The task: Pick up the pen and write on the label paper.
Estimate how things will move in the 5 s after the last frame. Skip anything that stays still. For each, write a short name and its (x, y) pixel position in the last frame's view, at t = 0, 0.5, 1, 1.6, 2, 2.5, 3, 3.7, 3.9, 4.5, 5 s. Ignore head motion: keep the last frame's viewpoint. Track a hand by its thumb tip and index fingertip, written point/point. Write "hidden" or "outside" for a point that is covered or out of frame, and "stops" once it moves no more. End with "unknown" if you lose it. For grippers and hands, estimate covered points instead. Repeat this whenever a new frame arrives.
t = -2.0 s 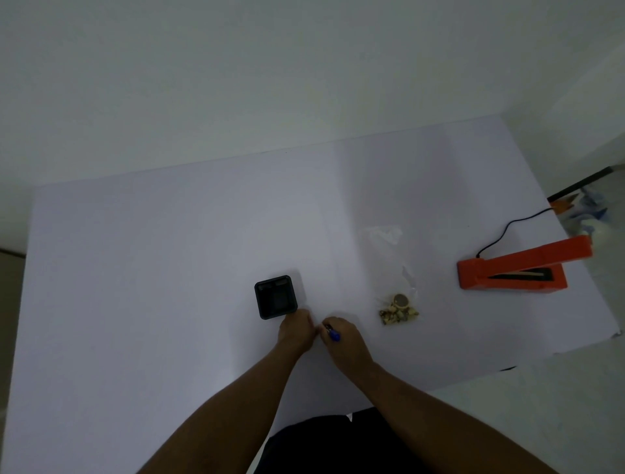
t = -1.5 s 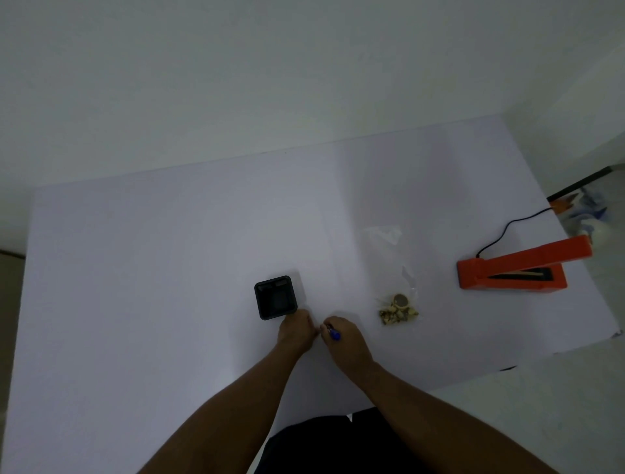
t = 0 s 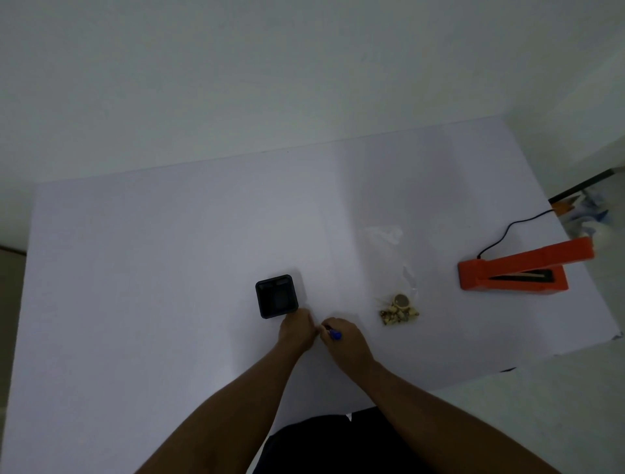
blue marker pen: (332, 332) (332, 332) (331, 333) (332, 332) (333, 331) (330, 331) (335, 331) (336, 324) (340, 310) (339, 304) (337, 297)
small blue pen cap: hidden hidden hidden hidden hidden hidden hidden (290, 325) (291, 310) (298, 307) (297, 305)
left hand: (318, 327)/(310, 328) (317, 328)/(311, 331) (311, 330)/(310, 329) (316, 329)/(310, 329) (316, 329)/(309, 328) (307, 327)/(309, 330) (300, 341)/(286, 326) (281, 329)/(291, 329) (278, 315)/(291, 311) (287, 309)/(303, 316) (283, 305)/(291, 325)
right hand: (323, 328)/(328, 340) (327, 328)/(330, 339) (322, 328)/(327, 342) (326, 329)/(332, 341) (327, 328)/(331, 339) (318, 324)/(316, 332) (322, 324)/(323, 334) (323, 310)/(309, 315) (333, 288)/(308, 305) (324, 287)/(302, 305) (320, 281)/(299, 302)

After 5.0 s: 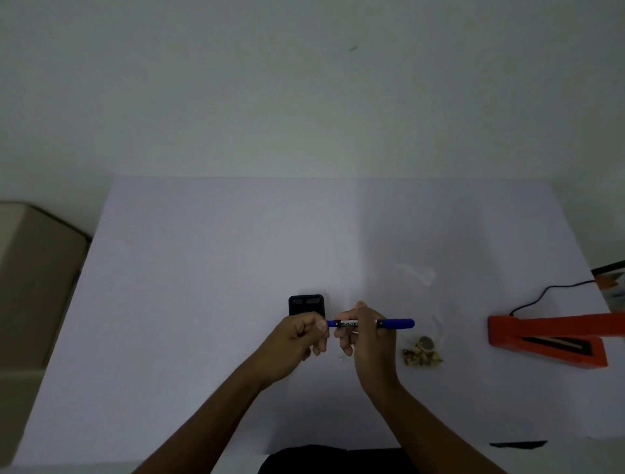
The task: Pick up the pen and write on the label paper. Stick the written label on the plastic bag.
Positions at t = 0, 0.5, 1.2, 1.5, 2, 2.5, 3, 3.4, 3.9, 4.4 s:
blue marker pen: (370, 324) (301, 297) (299, 299) (293, 259) (289, 235) stops
small blue pen cap: (331, 324) (311, 306) (290, 287) (286, 247) (283, 224) stops
black mesh pen holder: (307, 308) (307, 308) (305, 302) (299, 262) (296, 240) stops
small white label: (347, 359) (347, 359) (347, 359) (347, 359) (347, 359) (347, 359) (346, 357) (346, 356) (346, 355) (362, 353)
left hand: (322, 321)/(326, 340) (278, 287)/(269, 308) (293, 300)/(293, 298) (292, 271)/(287, 252) (296, 256)/(276, 234) (352, 349)/(346, 349) (356, 351)/(350, 355) (353, 352)/(352, 359) (330, 350)/(329, 358) (375, 354)/(378, 348)
right hand: (360, 305)/(338, 320) (347, 305)/(334, 320) (320, 307)/(318, 314) (315, 272)/(310, 274) (320, 263)/(315, 255) (376, 343)/(366, 333) (381, 359)/(372, 348) (368, 359)/(358, 346) (369, 363)/(358, 347) (378, 345)/(373, 336)

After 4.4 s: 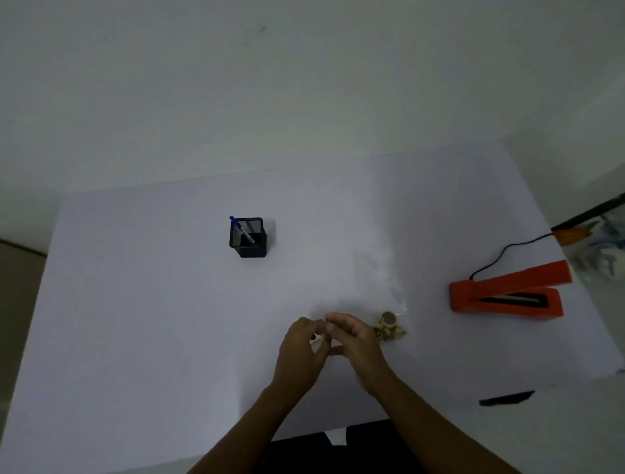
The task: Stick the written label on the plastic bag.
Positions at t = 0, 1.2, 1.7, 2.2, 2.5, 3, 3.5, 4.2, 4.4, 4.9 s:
small white label: (318, 337) (384, 293) (377, 298) (379, 293) (382, 291) (379, 297) stops
left hand: (327, 337)/(330, 330) (377, 289)/(380, 293) (372, 295)/(374, 299) (381, 287)/(382, 297) (386, 286)/(378, 291) (379, 294)/(377, 298) (379, 293)/(367, 299) (380, 290)/(364, 294) (373, 292)/(362, 296) (370, 294)/(362, 297)
right hand: (329, 327)/(325, 319) (392, 291)/(391, 291) (384, 295)/(384, 295) (383, 283)/(381, 278) (384, 285)/(383, 287) (384, 292)/(385, 291) (384, 294)/(392, 291) (389, 298)/(392, 291) stops

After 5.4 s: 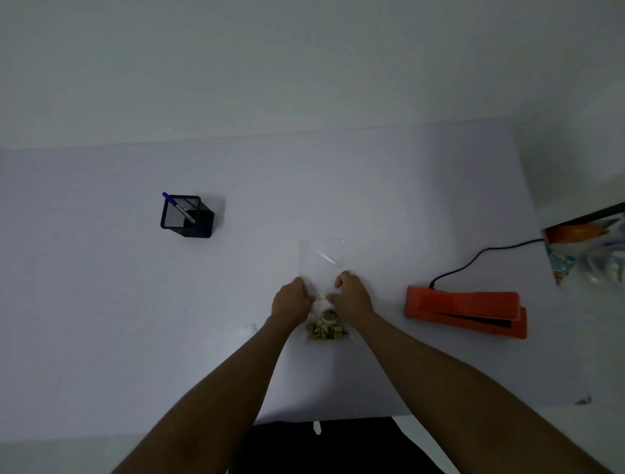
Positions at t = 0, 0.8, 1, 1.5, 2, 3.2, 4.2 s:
small white label: (321, 298) (321, 259) (313, 225) (309, 207) stops
clear plastic bag of brass fittings: (325, 300) (321, 265) (314, 230) (309, 209) (308, 209) (331, 211) (331, 211)
orange heat sealer: (466, 311) (466, 311) (466, 311) (466, 311) (466, 311) (484, 310) (465, 207)
left hand: (312, 296)/(303, 294) (302, 290)/(297, 288) (298, 259)/(290, 254) (296, 236)/(289, 235) (312, 241)/(295, 239) (459, 296)/(432, 302) (451, 197)/(423, 206)
right hand: (330, 297)/(337, 289) (337, 289)/(338, 284) (330, 250)/(331, 248) (327, 228)/(329, 227) (331, 230)/(336, 225) (534, 322)/(530, 315) (509, 218)/(494, 220)

